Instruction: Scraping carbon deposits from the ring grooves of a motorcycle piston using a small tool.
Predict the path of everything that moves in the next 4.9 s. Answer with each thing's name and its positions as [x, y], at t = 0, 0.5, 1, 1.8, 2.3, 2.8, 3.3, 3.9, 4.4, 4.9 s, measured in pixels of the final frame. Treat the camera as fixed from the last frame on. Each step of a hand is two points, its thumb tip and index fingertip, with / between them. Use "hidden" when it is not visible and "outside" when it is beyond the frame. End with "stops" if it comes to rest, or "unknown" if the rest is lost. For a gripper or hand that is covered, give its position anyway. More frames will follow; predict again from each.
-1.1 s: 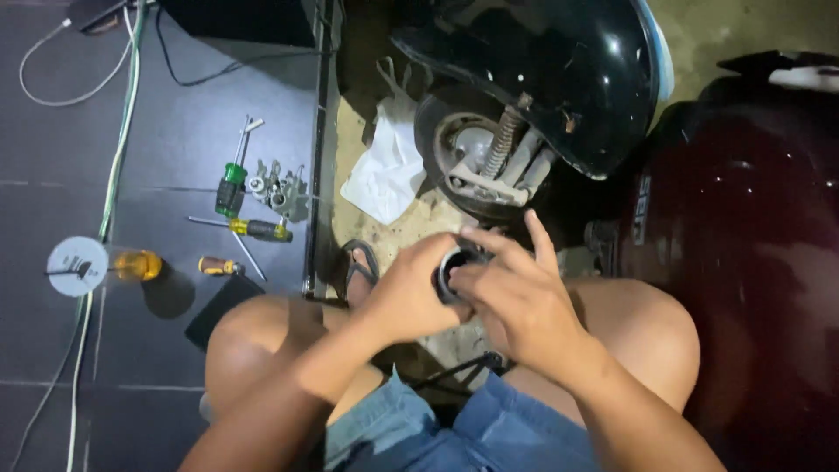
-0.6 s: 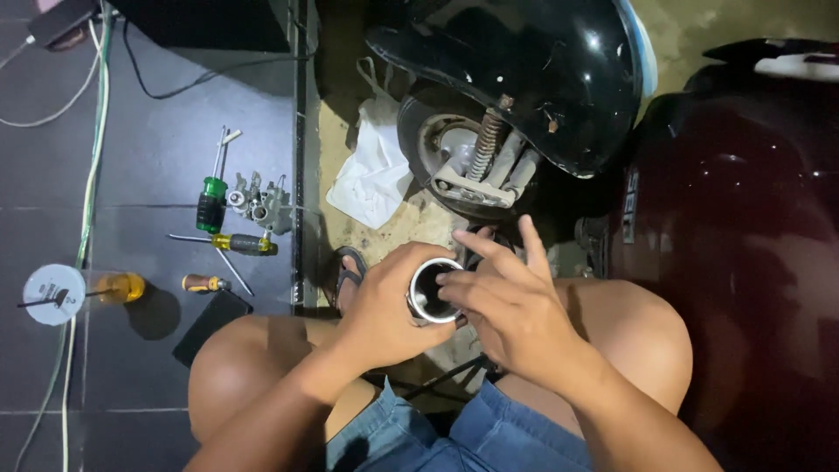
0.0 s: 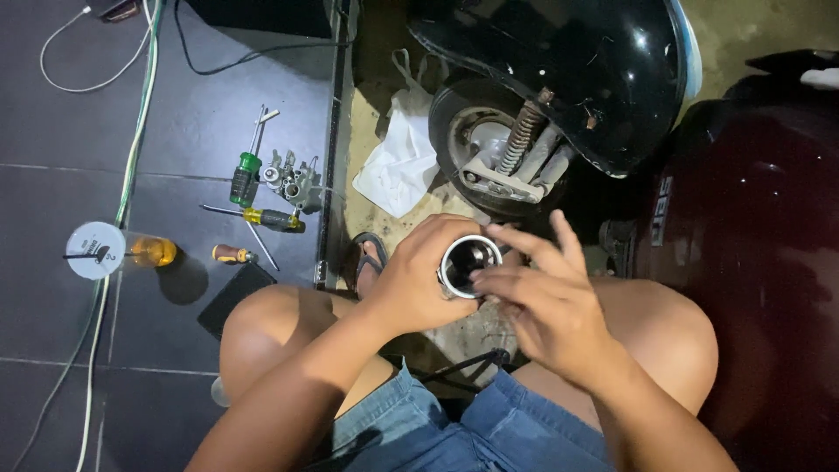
left hand: [478, 290]/[481, 234] [473, 288]/[482, 228] [478, 282]/[484, 229] [474, 285]/[482, 229] [479, 283]/[484, 236] [482, 276]/[485, 233] [476, 274]/[479, 235] [479, 278]/[484, 237] [477, 268]/[473, 219] [469, 264]/[473, 228]
right hand: [487, 292]/[479, 291] [489, 284]/[469, 290] [481, 286]/[471, 279] [493, 298]/[475, 288] [488, 289]/[473, 283] [475, 293]/[459, 287] [473, 294]/[456, 282] [482, 290]/[468, 274] [471, 283]/[458, 276] [470, 293]/[452, 286]

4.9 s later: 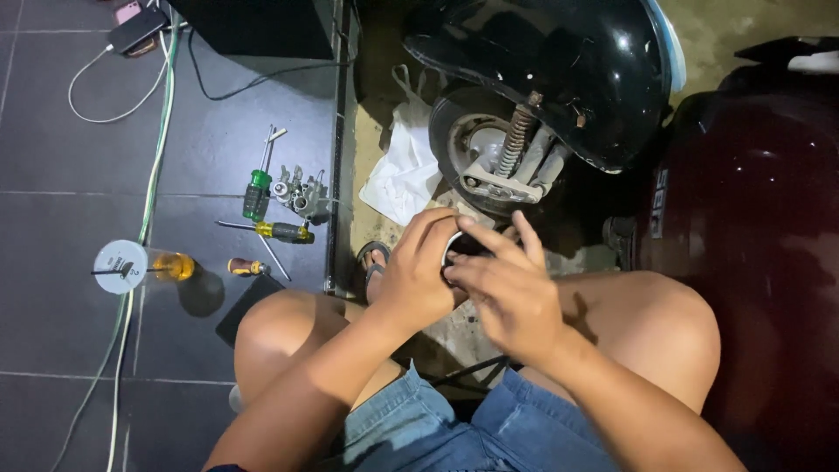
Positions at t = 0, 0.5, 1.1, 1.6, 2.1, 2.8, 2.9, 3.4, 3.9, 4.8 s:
left hand: [464, 260]/[465, 225] [467, 266]/[462, 224] [461, 257]/[463, 221] [467, 252]/[462, 218] [455, 256]/[456, 221] [463, 256]/[462, 226] [461, 255]/[460, 226] [457, 264]/[460, 231] [465, 272]/[461, 234] [458, 278]/[461, 230]
right hand: [461, 284]/[446, 279] [488, 265]/[471, 266] [474, 276]/[457, 270] [483, 274]/[461, 263] [467, 273]/[452, 271] [473, 277]/[453, 272] [468, 286]/[450, 278] [461, 290]/[443, 280] [461, 278]/[447, 274] [469, 264]/[456, 264]

